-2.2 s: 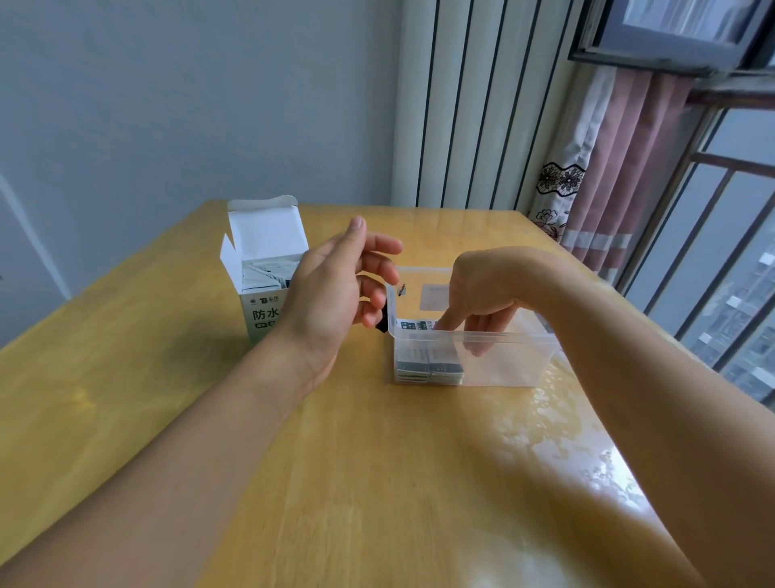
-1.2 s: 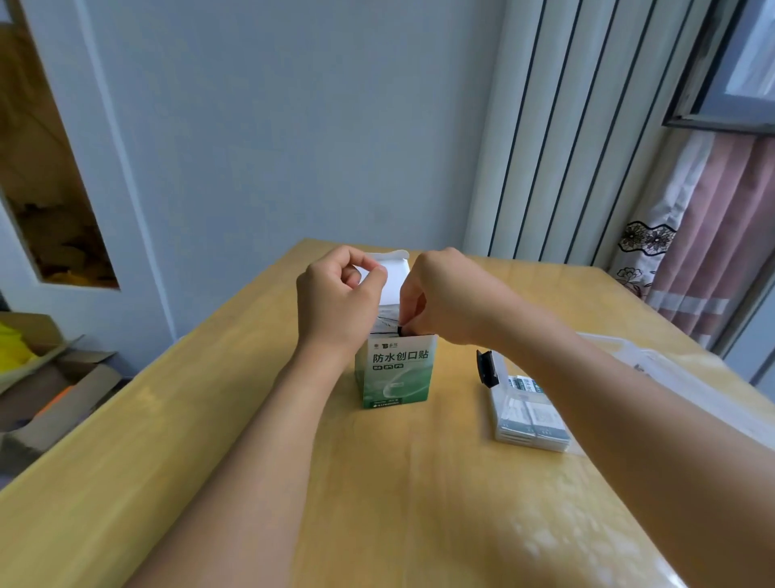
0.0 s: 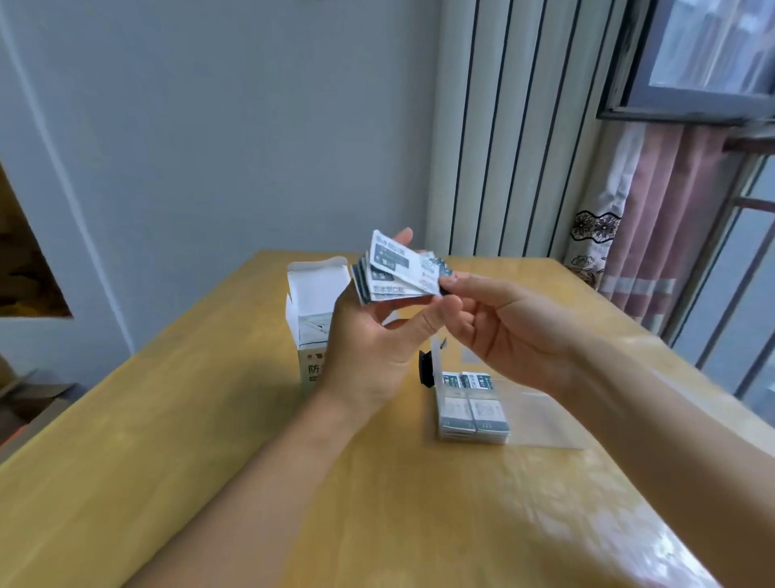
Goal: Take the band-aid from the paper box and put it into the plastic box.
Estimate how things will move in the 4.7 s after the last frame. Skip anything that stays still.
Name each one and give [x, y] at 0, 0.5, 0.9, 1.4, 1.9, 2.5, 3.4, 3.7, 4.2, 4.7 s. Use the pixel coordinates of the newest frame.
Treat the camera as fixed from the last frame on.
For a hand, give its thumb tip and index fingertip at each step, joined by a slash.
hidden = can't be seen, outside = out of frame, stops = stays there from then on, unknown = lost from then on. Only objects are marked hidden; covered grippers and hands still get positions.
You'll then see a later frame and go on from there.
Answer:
first stack of green-and-white band-aids: [400, 272] [423, 332] [442, 334] [428, 336] [438, 341] [530, 332] [520, 414] stops
left hand: [460, 300]/[418, 238] [427, 303]/[456, 323] [429, 302]/[473, 310] [404, 284]/[461, 303] [419, 283]/[475, 314] [396, 265]/[444, 294] [428, 299]/[460, 327] [434, 300]/[459, 327] [434, 302]/[458, 326] [292, 220]/[321, 252]
right hand: [442, 284]/[422, 279] [432, 395]/[390, 264] [422, 403]/[386, 270] [410, 412]/[386, 253] [441, 286]/[430, 288] [529, 301]/[524, 310] [514, 393]/[503, 383] [515, 378]/[495, 371] [520, 379]/[491, 368] [390, 294]/[385, 294]

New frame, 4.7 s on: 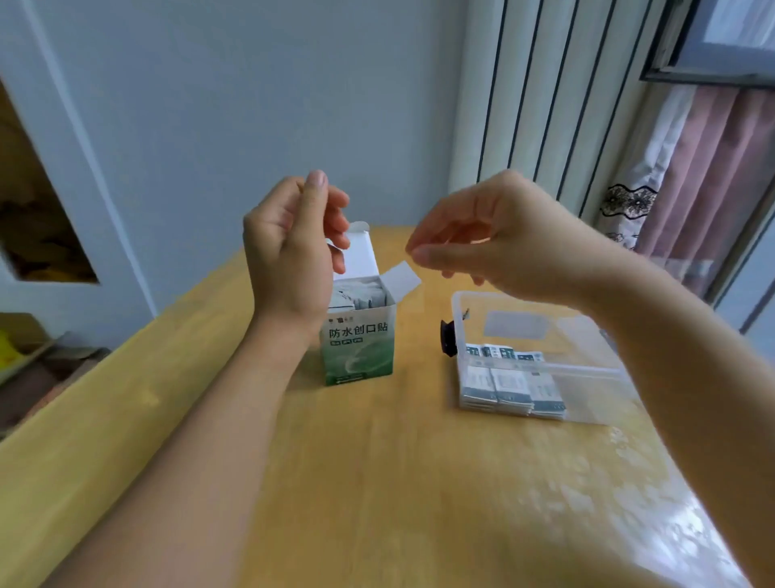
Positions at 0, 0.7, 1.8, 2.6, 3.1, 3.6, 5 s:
small bunch of white-backed band-aids: hidden hidden [385, 245] [305, 240] [340, 231] [396, 251] [405, 279]
green-and-white printed band-aid packets: hidden hidden hidden hidden [395, 229] [423, 261] [411, 267]
left hand: [316, 174]/[345, 209] [310, 238]/[321, 263] [425, 243]/[394, 235] [274, 199]/[350, 218] [325, 198]/[378, 224] [399, 220]/[438, 253] [405, 213]/[452, 264]
right hand: [416, 256]/[411, 255] [365, 296]/[356, 295] [404, 225]/[407, 215] [365, 300]/[368, 298] [439, 199]/[444, 203] [450, 226]/[446, 242] [420, 228]/[429, 237]

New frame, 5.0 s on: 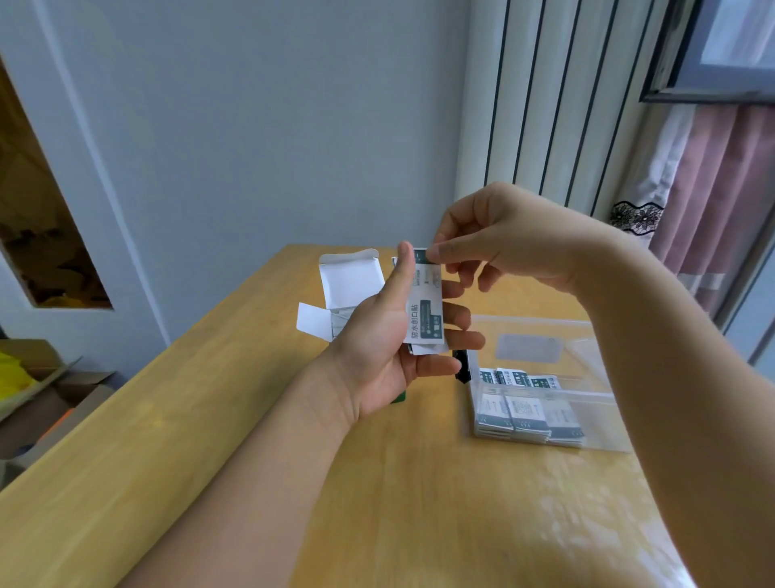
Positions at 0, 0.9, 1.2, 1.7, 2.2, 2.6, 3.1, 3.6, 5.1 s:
green-and-white printed band-aid packets: [424, 297] [444, 310] [575, 312] [569, 384] [566, 408] [562, 411] [562, 419] stops
left hand: [417, 244]/[464, 292] [432, 254]/[484, 304] [461, 267]/[480, 306] [503, 325]/[500, 350] [506, 324]/[504, 347] [507, 324]/[506, 347] [508, 319]/[503, 338] [338, 261]/[346, 270] [336, 260]/[347, 280]
right hand: [431, 256]/[440, 265] [442, 282]/[443, 292] [582, 289]/[578, 297] [561, 358]/[559, 367] [552, 382]/[556, 384] [553, 390]/[535, 375] [554, 382]/[527, 356] [374, 305]/[376, 303] [372, 318]/[352, 328]

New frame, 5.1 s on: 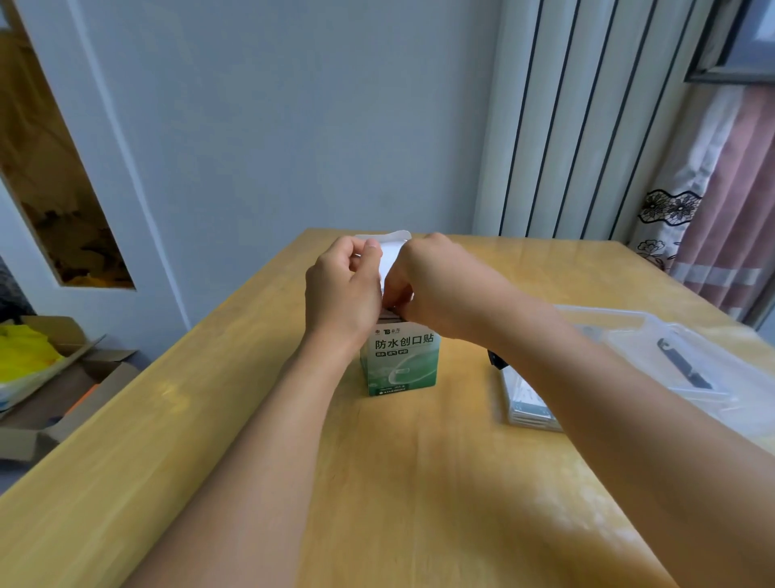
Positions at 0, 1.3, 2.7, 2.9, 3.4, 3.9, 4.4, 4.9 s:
stack of white-wrapped band-aids: hidden [464, 284] [617, 360] [608, 379] [604, 394] stops
left hand: [369, 241]/[380, 261] [449, 243]/[503, 271] [506, 270]/[534, 313] [507, 272]/[536, 314] [498, 265]/[533, 312] [498, 266]/[533, 313] [467, 243]/[484, 262] [354, 265]/[368, 254]
right hand: [405, 301]/[384, 311] [474, 254]/[449, 235] [614, 339]/[582, 331] [606, 356]/[574, 352] [597, 375]/[565, 363] [590, 398]/[554, 360] [554, 286]/[537, 271] [410, 299]/[408, 294]

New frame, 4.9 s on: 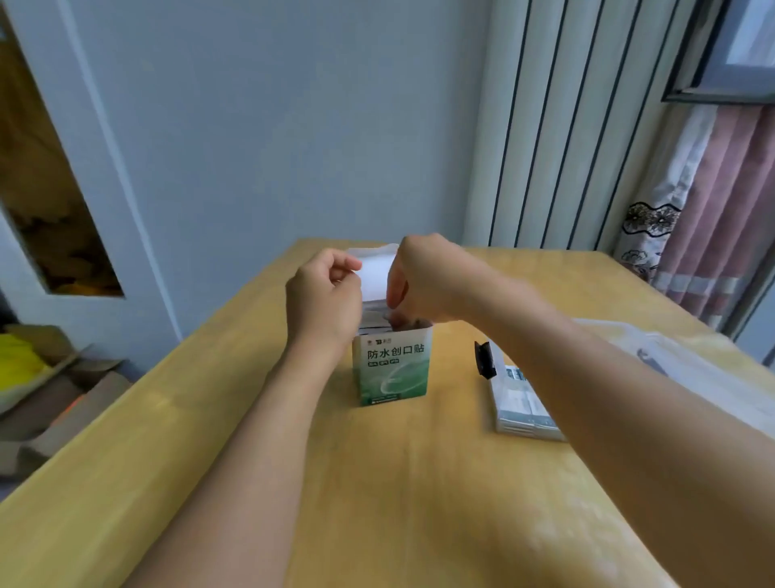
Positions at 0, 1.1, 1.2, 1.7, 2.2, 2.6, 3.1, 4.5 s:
thin stack of white-wrapped band-aids: hidden [423, 284] [454, 268] [518, 306] [523, 302] [513, 311] [520, 310] [628, 402]
left hand: [347, 277]/[360, 266] [370, 243]/[372, 258] [406, 231]/[410, 248] [500, 294]/[542, 304] [503, 285]/[537, 294] [487, 283]/[542, 296] [491, 290]/[537, 305] [579, 402]/[559, 382]
right hand: [400, 310]/[399, 305] [435, 261]/[438, 265] [465, 251]/[469, 248] [497, 339]/[500, 225] [489, 351]/[484, 227] [479, 361]/[469, 244] [521, 273]/[519, 270] [623, 368]/[617, 351]

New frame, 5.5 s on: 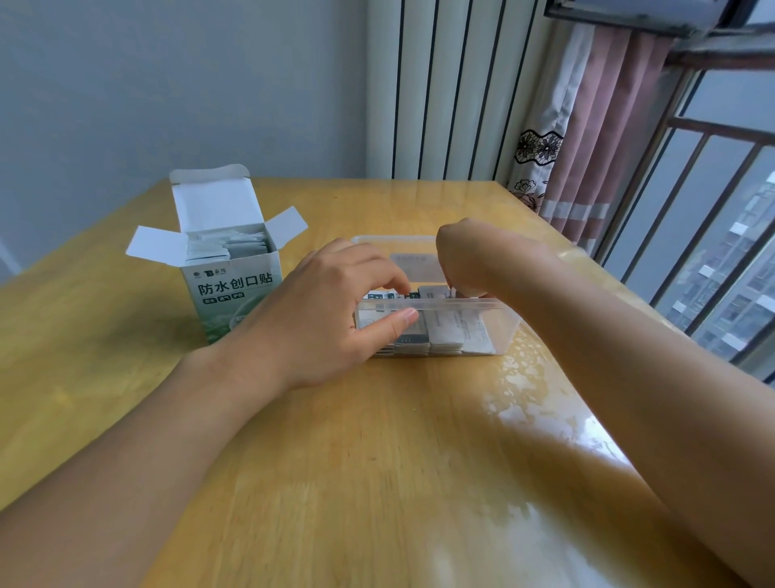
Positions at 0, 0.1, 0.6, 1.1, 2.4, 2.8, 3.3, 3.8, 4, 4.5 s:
fanned bunch of white band-aids: hidden hidden hidden hidden hidden hidden [270, 163] [275, 200] [259, 196] [251, 187]
left hand: [414, 308]/[409, 291] [415, 308]/[409, 292] [415, 305]/[408, 290] [281, 168]/[289, 179] [170, 224]/[200, 196] [170, 221]/[199, 196] [197, 121]/[213, 131] [273, 180]/[284, 177] [264, 178]/[280, 180] [247, 169]/[267, 168]
right hand: [464, 272]/[456, 263] [464, 270]/[456, 259] [463, 271]/[457, 270] [358, 201]/[354, 199] [221, 241]/[217, 237] [231, 230]/[227, 238] [279, 110]/[282, 122] [290, 153]/[292, 165] [278, 140]/[297, 166] [292, 419]/[300, 378]

